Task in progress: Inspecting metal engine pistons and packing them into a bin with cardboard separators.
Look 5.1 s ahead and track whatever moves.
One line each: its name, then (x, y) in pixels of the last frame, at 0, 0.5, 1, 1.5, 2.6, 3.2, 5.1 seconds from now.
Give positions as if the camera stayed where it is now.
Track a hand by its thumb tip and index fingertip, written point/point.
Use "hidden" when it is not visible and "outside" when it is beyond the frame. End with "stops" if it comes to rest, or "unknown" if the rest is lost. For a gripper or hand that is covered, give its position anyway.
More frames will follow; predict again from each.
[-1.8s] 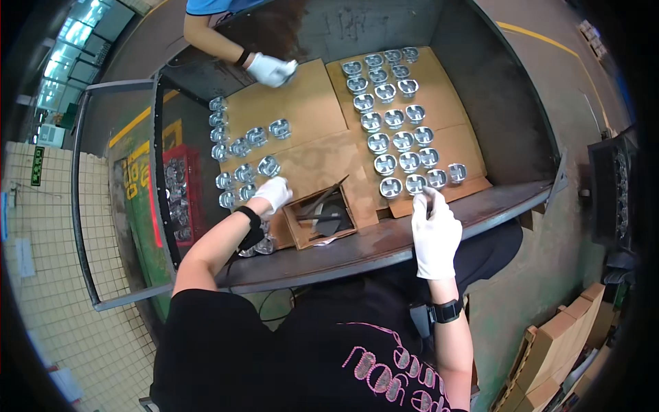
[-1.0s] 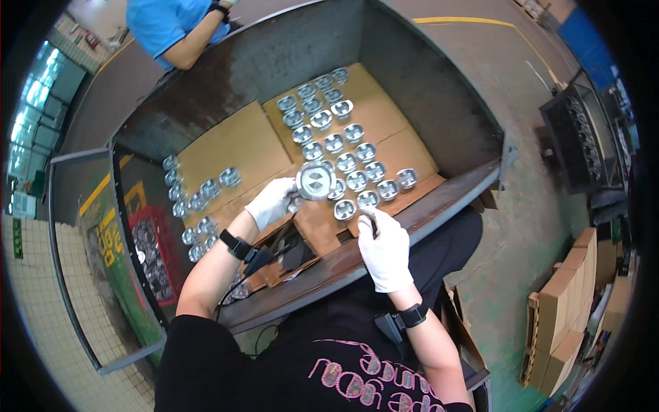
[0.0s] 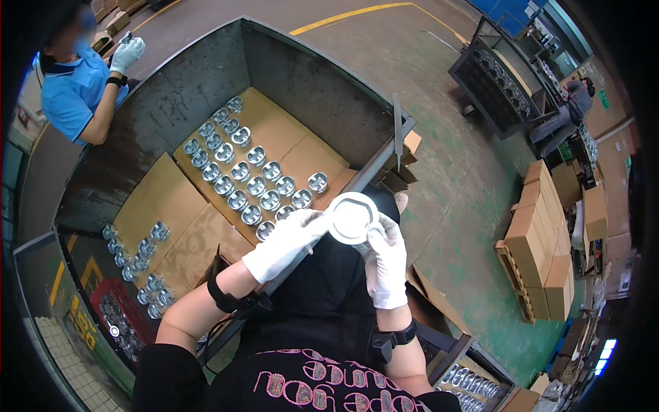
silver metal piston: (352, 217) (354, 221) (359, 228) (346, 225) (356, 221) (364, 249) (300, 168)
left hand: (329, 220)/(329, 224) (346, 242)/(337, 211) (345, 245)/(342, 217) (348, 243)/(340, 210) (321, 230)/(327, 207) (356, 261)/(352, 221) (303, 172)/(293, 165)
right hand: (370, 229)/(373, 213) (382, 226)/(364, 212) (392, 223)/(361, 213) (379, 228)/(363, 212) (332, 237)/(377, 216) (389, 222)/(363, 205) (311, 216)/(310, 206)

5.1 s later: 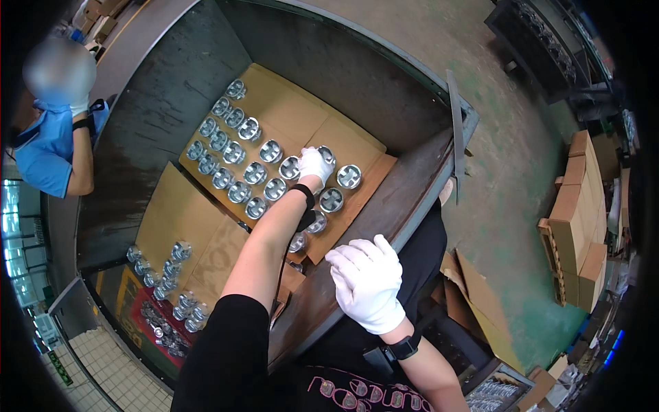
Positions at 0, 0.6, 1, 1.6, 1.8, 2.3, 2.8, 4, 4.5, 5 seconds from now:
silver metal piston: (201, 312) (201, 312) (201, 312) (204, 298) (203, 282) (327, 323) (343, 308) (350, 299) (350, 305) (351, 326)
left hand: (329, 160)/(315, 152) (241, 239)/(231, 239) (213, 322)/(209, 321) (205, 298)/(206, 298) (202, 283)/(209, 281) (303, 291)/(318, 286) (312, 279)/(327, 267) (339, 295)/(337, 270) (343, 306)/(329, 275) (341, 312)/(333, 290)
right hand: (338, 267)/(335, 257) (346, 256)/(338, 251) (358, 247)/(353, 240) (359, 243)/(353, 237) (346, 256)/(341, 245) (360, 314)/(361, 262) (366, 304)/(377, 266) (371, 303)/(383, 282) (388, 295)/(376, 276) (400, 289)/(357, 274)

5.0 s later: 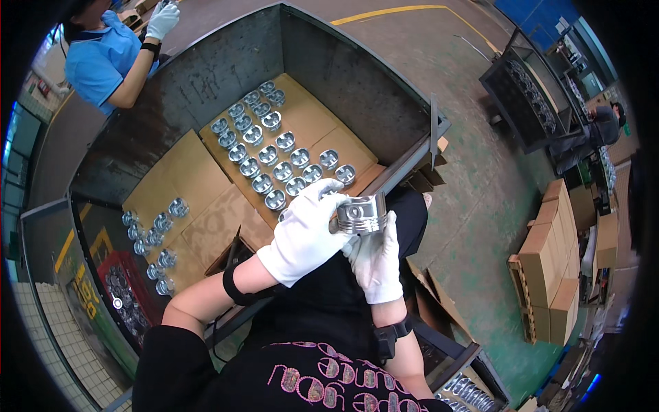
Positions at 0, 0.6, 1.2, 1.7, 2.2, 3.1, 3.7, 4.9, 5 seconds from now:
silver metal piston: (361, 214) (357, 214) (345, 211) (353, 207) (351, 209) (359, 209) (371, 235) (371, 227) (368, 221)
left hand: (346, 228)/(346, 196) (352, 229)/(347, 198) (348, 225)/(341, 192) (343, 225)/(337, 191) (342, 225)/(338, 195) (325, 210)/(323, 189) (368, 254)/(366, 210) (361, 243)/(373, 209) (368, 241)/(369, 200)
right hand: (394, 213)/(361, 202) (384, 212)/(356, 201) (366, 215)/(369, 202) (382, 211)/(355, 195) (372, 215)/(363, 196) (333, 224)/(381, 198) (359, 230)/(343, 221) (373, 211)/(353, 201) (352, 222)/(342, 209)

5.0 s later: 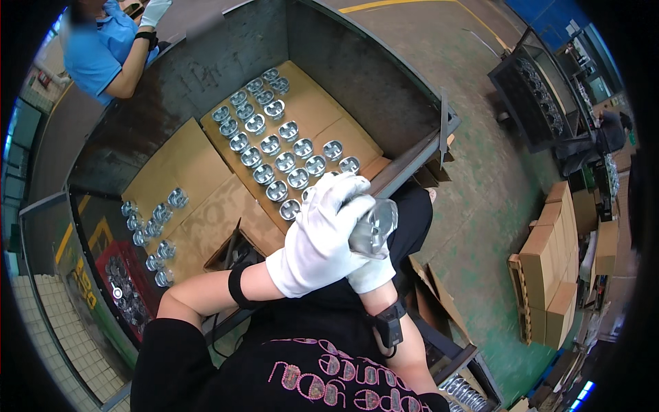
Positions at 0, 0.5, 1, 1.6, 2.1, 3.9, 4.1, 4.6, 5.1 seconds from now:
silver metal piston: (373, 226) (343, 161) (313, 125) (320, 134) stops
silver metal piston: hidden hidden hidden hidden (200, 292) (368, 208) (373, 209) (374, 219) (376, 215)
left hand: (372, 244)/(375, 203) (338, 177)/(335, 151) (314, 133)/(300, 129) (265, 177)/(259, 172) (182, 281)/(179, 282) (351, 199)/(365, 209) (371, 229)/(360, 227) (374, 247)/(379, 214) (368, 241)/(368, 208)
right hand: (355, 223)/(345, 208) (365, 175)/(361, 157) (330, 198)/(330, 182) (341, 194)/(336, 181) (352, 182)/(347, 175) (397, 230)/(404, 207) (398, 229)/(407, 212) (409, 226)/(383, 211) (418, 225)/(386, 210)

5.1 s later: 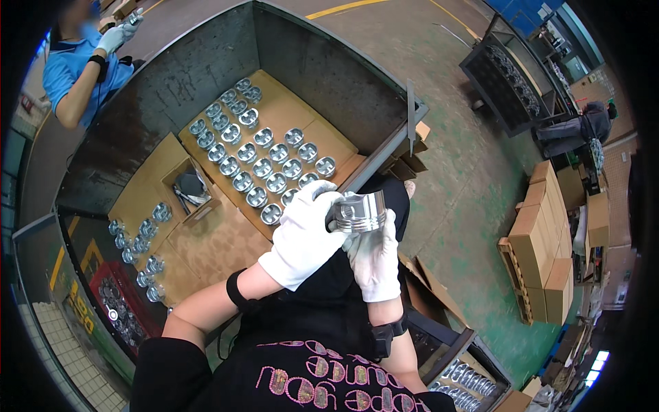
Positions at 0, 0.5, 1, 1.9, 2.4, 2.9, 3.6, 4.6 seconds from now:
silver metal piston: (358, 212) (357, 223) (343, 211) (354, 204) (361, 213) (381, 247) (382, 253) (363, 243)
left hand: (344, 231)/(340, 198) (359, 242)/(360, 210) (344, 224)/(335, 191) (333, 220)/(332, 192) (356, 244)/(354, 201) (390, 291)/(399, 248) (388, 286)/(394, 239) (366, 270)/(364, 217)
right hand: (392, 211)/(360, 199) (363, 217)/(343, 210) (354, 220)/(365, 199) (335, 224)/(377, 193) (395, 234)/(381, 208) (368, 258)/(360, 240) (382, 254)/(378, 241) (397, 218)/(367, 209)

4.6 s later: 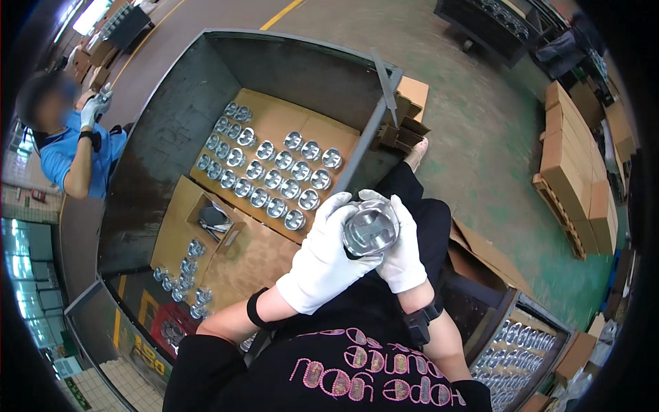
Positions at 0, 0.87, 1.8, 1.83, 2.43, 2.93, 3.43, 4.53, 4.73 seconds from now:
silver metal piston: (370, 230) (259, 116) (275, 132) stops
left hand: (375, 256)/(355, 207) (266, 124)/(256, 127) (241, 294)/(236, 293) (239, 303)/(235, 302) (249, 328)/(248, 329) (244, 324)/(242, 325) (249, 315)/(248, 315) (266, 276)/(268, 273) (268, 277)/(269, 276)
right hand: (396, 196)/(364, 195) (318, 164)/(322, 163) (326, 149)/(330, 147) (327, 148)/(331, 146) (334, 146)/(340, 142) (331, 143)/(336, 141) (329, 153)/(335, 155) (316, 157)/(321, 161) (312, 157)/(318, 161)

